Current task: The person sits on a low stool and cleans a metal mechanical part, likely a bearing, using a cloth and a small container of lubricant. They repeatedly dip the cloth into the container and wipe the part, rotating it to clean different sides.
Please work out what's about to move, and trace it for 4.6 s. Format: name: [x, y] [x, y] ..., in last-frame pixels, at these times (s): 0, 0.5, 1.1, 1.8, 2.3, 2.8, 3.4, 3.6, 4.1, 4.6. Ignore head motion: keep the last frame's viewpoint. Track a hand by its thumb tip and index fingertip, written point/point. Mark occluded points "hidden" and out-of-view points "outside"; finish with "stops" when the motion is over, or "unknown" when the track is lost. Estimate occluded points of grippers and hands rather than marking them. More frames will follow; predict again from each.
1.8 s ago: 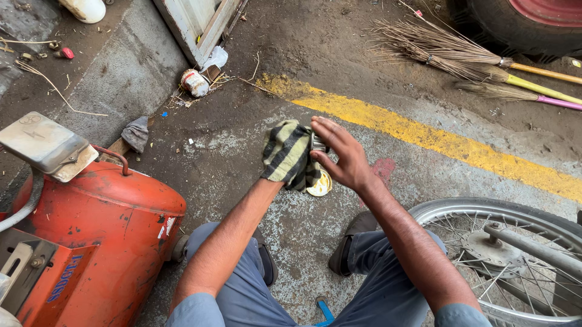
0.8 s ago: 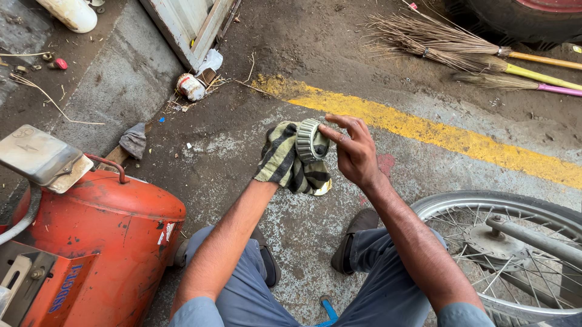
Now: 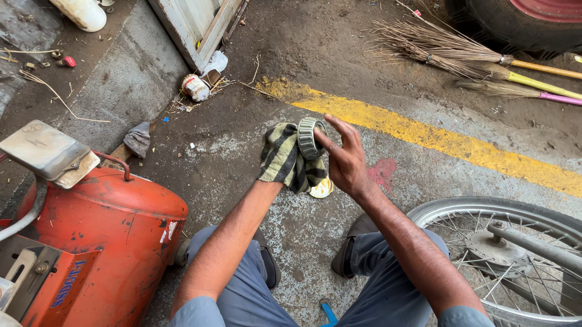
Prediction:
metal tapered roller bearing: [312, 138] [306, 132] [310, 136] [308, 137] [315, 143] [313, 140] [317, 146] [313, 150] [322, 150] [321, 144]
left hand: [299, 126]/[302, 129] [303, 128]/[305, 132] [306, 134]/[301, 138] [301, 130]/[306, 135] [304, 132]/[308, 137] [306, 138]/[301, 139] [313, 142]/[306, 141] [311, 142]/[304, 141] [315, 149]/[308, 148] [316, 143]/[310, 142]
right hand: [338, 145]/[316, 129] [343, 142]/[326, 134] [347, 140]/[334, 128] [336, 152]/[316, 143] [340, 145]/[323, 122] [312, 156]/[327, 147] [308, 170]/[319, 121] [308, 174]/[310, 127] [319, 156]/[323, 129] [316, 161]/[321, 123]

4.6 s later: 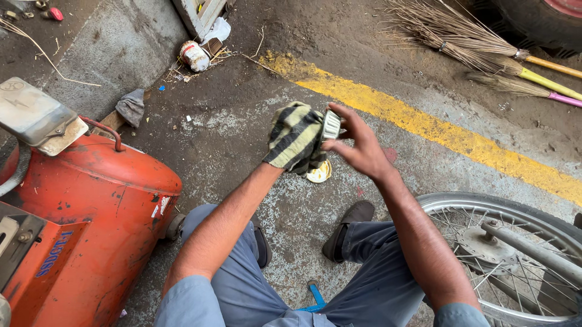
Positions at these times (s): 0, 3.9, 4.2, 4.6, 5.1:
right hand: [325, 147]/[333, 106] [317, 154]/[329, 105] [326, 145]/[333, 115] [335, 131]/[333, 114] [336, 129]/[326, 124]

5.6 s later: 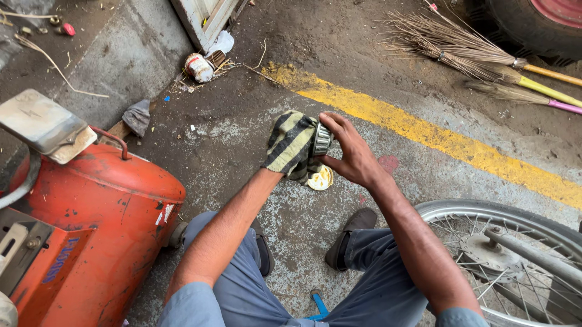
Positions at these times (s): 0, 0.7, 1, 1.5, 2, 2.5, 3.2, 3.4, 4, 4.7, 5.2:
right hand: [315, 162]/[321, 116] [319, 159]/[325, 121] [334, 129]/[330, 120] [324, 148]/[326, 126] [329, 137]/[329, 121] [340, 126]/[329, 125] [337, 126]/[328, 124] [327, 142]/[331, 122] [326, 144]/[330, 122] [330, 142]/[330, 129] [316, 155]/[323, 123]

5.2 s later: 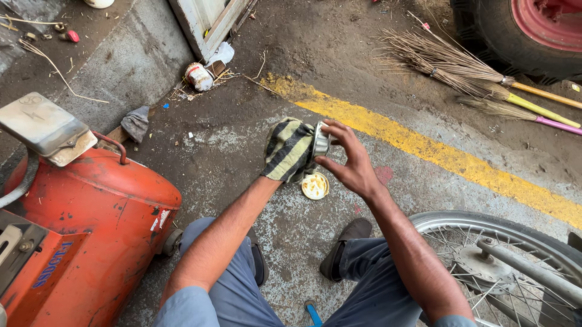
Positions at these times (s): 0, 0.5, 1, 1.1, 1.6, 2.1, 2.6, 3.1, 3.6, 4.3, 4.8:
metal tapered roller bearing: [321, 141] [325, 144] [326, 147] [326, 148] [323, 142] [317, 137] [314, 134] [314, 134] [314, 134] [317, 139] [308, 128]
left hand: [318, 142]/[311, 139] [319, 144]/[313, 141] [320, 144]/[313, 143] [320, 144]/[313, 144] [318, 142]/[313, 140] [315, 134]/[317, 132] [317, 143]/[313, 132] [316, 146]/[311, 134] [317, 147]/[311, 135] [308, 132]/[312, 128] [297, 122]/[301, 125]
right hand: [316, 161]/[323, 130] [317, 164]/[327, 127] [333, 142]/[325, 134] [336, 137]/[323, 138] [313, 164]/[329, 129] [313, 164]/[330, 119] [309, 167]/[326, 118] [312, 172]/[319, 127] [328, 165]/[321, 150] [352, 148]/[335, 137] [343, 157]/[324, 141]

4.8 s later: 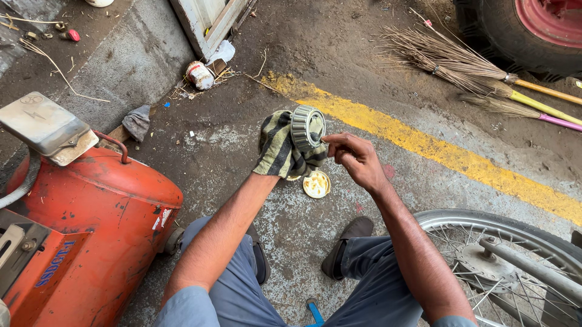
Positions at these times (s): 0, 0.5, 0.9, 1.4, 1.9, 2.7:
left hand: [297, 121]/[301, 125] [298, 120]/[297, 126] [299, 121]/[299, 125] [307, 130]/[307, 128] [299, 122]/[303, 126] [309, 133]/[307, 132]
right hand: [344, 156]/[324, 140] [350, 152]/[335, 127] [342, 149]/[326, 126] [349, 145]/[333, 123] [344, 150]/[323, 134] [352, 141]/[330, 122]

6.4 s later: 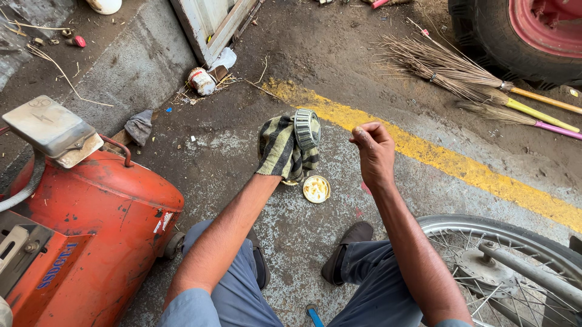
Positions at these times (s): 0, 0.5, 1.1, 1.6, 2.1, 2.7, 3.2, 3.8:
metal tapered roller bearing: hidden hidden [309, 130] [309, 131] [314, 137] [326, 151] [319, 146] [325, 148]
right hand: [359, 132]/[363, 129] [378, 127]/[381, 124] [410, 118]/[422, 118] [427, 112]/[416, 104] [321, 152]/[323, 128] [329, 144]/[324, 128] [313, 163]/[321, 122] [324, 147]/[325, 128]

